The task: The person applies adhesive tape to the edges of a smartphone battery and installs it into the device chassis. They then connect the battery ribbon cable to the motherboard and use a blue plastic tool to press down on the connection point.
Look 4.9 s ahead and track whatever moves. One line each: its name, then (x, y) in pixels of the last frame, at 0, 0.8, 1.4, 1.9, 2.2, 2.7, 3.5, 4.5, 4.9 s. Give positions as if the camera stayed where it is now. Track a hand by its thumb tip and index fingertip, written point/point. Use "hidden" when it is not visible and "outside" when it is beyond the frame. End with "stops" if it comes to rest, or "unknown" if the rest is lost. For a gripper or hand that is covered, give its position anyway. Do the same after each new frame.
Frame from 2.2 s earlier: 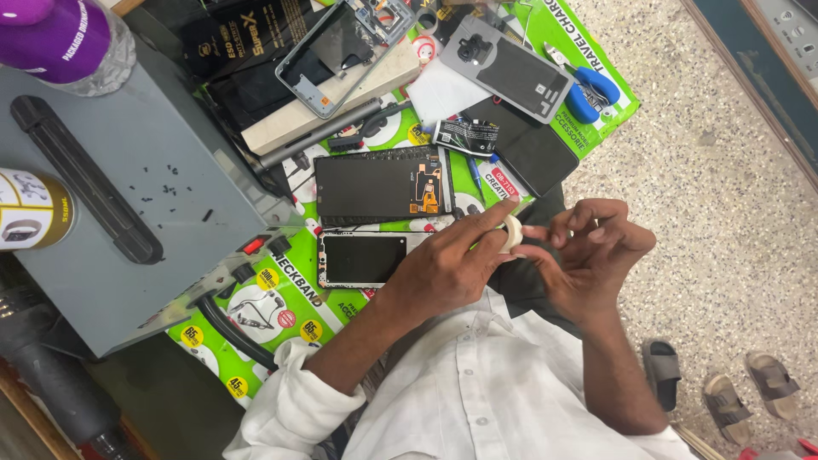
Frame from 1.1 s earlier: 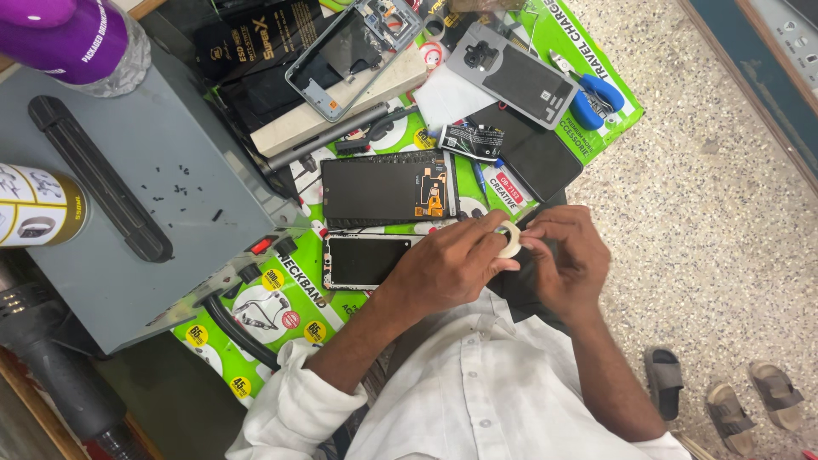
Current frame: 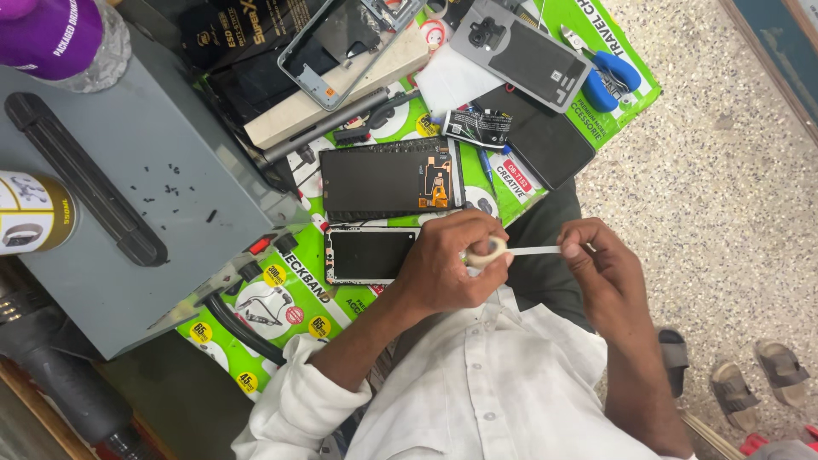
roll of white masking tape: (486, 252) (467, 253) (456, 246) (447, 240) (442, 237) (381, 213) hidden (414, 218) (448, 184)
left hand: (501, 259)/(497, 240) (517, 254)/(517, 237) (507, 249)/(514, 246) (495, 229)/(501, 227) (459, 216)/(482, 193) (372, 176)/(399, 145) (423, 191)/(448, 173) (429, 194)/(435, 176) (456, 203)/(462, 202)
right hand: (566, 244)/(563, 249) (529, 252)/(532, 245) (512, 255)/(526, 249) (563, 236)/(560, 235) (574, 199)/(566, 198) (549, 203)/(543, 205) (502, 187)/(498, 177) (475, 171)/(474, 176) (499, 215)/(506, 199)

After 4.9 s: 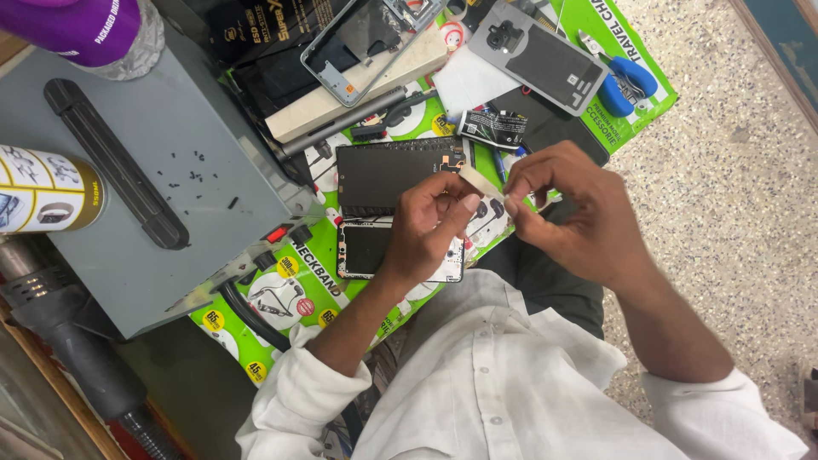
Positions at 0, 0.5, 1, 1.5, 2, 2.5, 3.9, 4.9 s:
roll of white masking tape: (465, 183) (487, 210) (500, 210) (478, 208) (454, 196) (464, 236) (421, 218) (423, 223)
strip of white tape: hidden hidden hidden hidden hidden hidden (479, 186) (675, 181)
left hand: (473, 201)/(479, 201) (503, 235)/(496, 191) (527, 262)/(502, 196) (514, 234)/(490, 191) (462, 195)/(459, 169) (477, 222)/(466, 207) (451, 198)/(447, 193) (446, 199)/(447, 185)
right hand: (516, 214)/(523, 198) (532, 200)/(538, 187) (527, 210)/(532, 200) (521, 210)/(526, 198) (512, 151)/(513, 151) (483, 176)/(487, 164) (507, 179)/(512, 173) (692, 179)/(706, 186)

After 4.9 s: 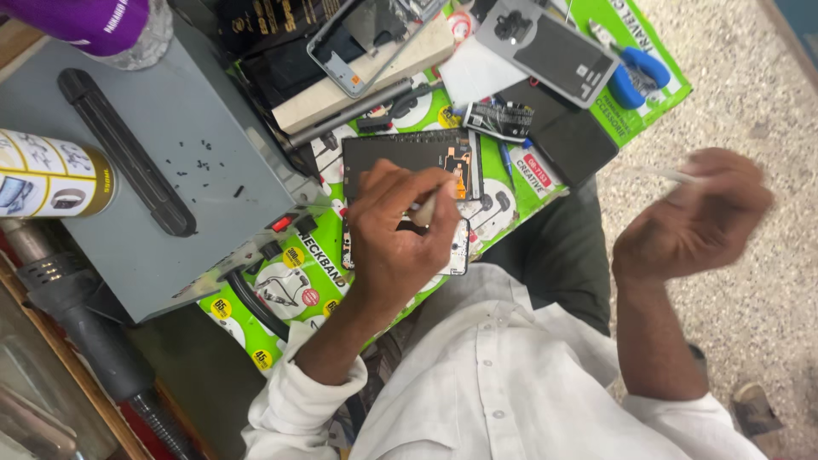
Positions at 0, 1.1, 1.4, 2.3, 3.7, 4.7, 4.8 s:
roll of white masking tape: (423, 215) (120, 133) (143, 133) stops
strip of white tape: (677, 176) (556, 169) (533, 167) (449, 138) (486, 196) (445, 189) (451, 192)
left hand: (446, 189)/(447, 175) (159, 138)/(127, 115) (148, 137)/(128, 120) (410, 153)/(419, 153) (456, 188)/(467, 196) (424, 192)/(419, 180) (430, 195)/(423, 183)
right hand: (694, 175)/(708, 182) (595, 173)/(597, 173) (573, 169)/(572, 170) (484, 133)/(492, 134) (507, 215)/(531, 226) (489, 195)/(494, 158) (467, 201)/(470, 165)

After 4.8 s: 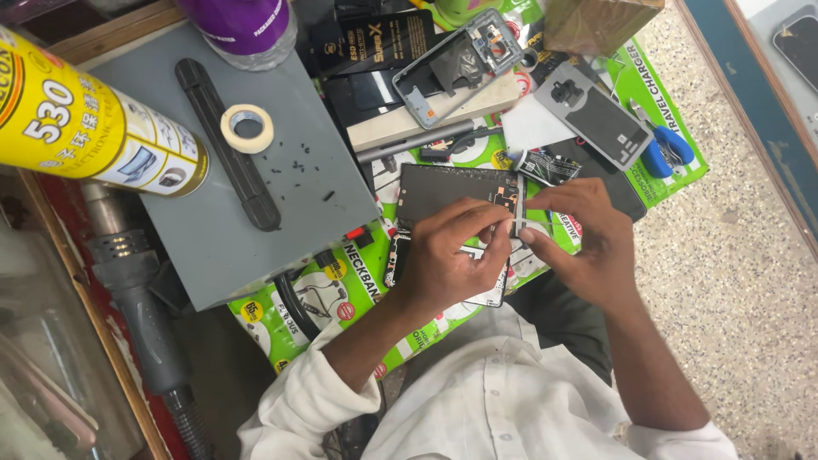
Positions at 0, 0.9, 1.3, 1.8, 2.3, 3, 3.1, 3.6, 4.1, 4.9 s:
strip of white tape: (530, 226) (510, 219) (503, 216) (495, 209) (495, 207) (506, 225) (508, 226) (580, 215) (559, 227) (537, 215)
left hand: (507, 226)/(506, 214) (485, 203)/(489, 202) (495, 217)/(462, 162) (497, 215)/(463, 157) (491, 209)/(457, 158) (495, 214)/(463, 172) (497, 216)/(465, 173) (487, 236)/(488, 172) (477, 245)/(498, 174) (486, 244)/(495, 175)
right hand: (525, 237)/(535, 204) (509, 224)/(521, 220) (502, 227)/(518, 193) (499, 241)/(504, 198) (500, 241)/(500, 206) (521, 223)/(515, 211) (515, 226)/(511, 215) (589, 205)/(583, 203) (571, 215)/(564, 215) (545, 203)/(544, 205)

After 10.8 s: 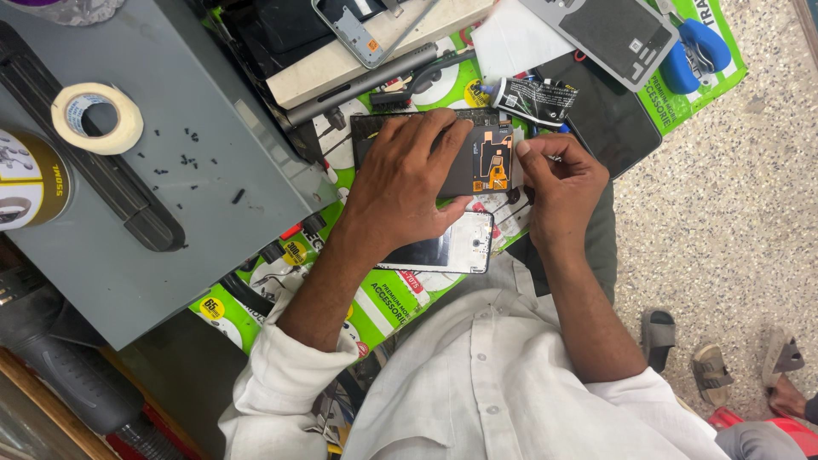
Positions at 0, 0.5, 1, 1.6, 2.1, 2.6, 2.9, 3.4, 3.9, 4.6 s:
strip of white tape: (518, 160) (517, 160) (518, 158) (515, 134) (515, 134) (515, 133) (517, 132) (517, 132) (515, 131) (523, 141)
left hand: (460, 203)/(465, 121) (462, 202)/(464, 122) (463, 201)/(464, 121) (463, 188)/(455, 106) (465, 187)/(455, 105) (466, 187)/(454, 105) (466, 187)/(454, 105) (466, 187)/(454, 105) (465, 186)/(452, 103) (468, 190)/(460, 108)
right hand: (523, 146)/(527, 147) (522, 145)/(526, 148) (520, 148)/(523, 148) (528, 160)/(524, 158) (526, 160)/(525, 158) (526, 160)/(527, 159) (525, 162)/(527, 159) (523, 163)/(526, 158) (537, 160)/(526, 157) (537, 151)/(519, 152)

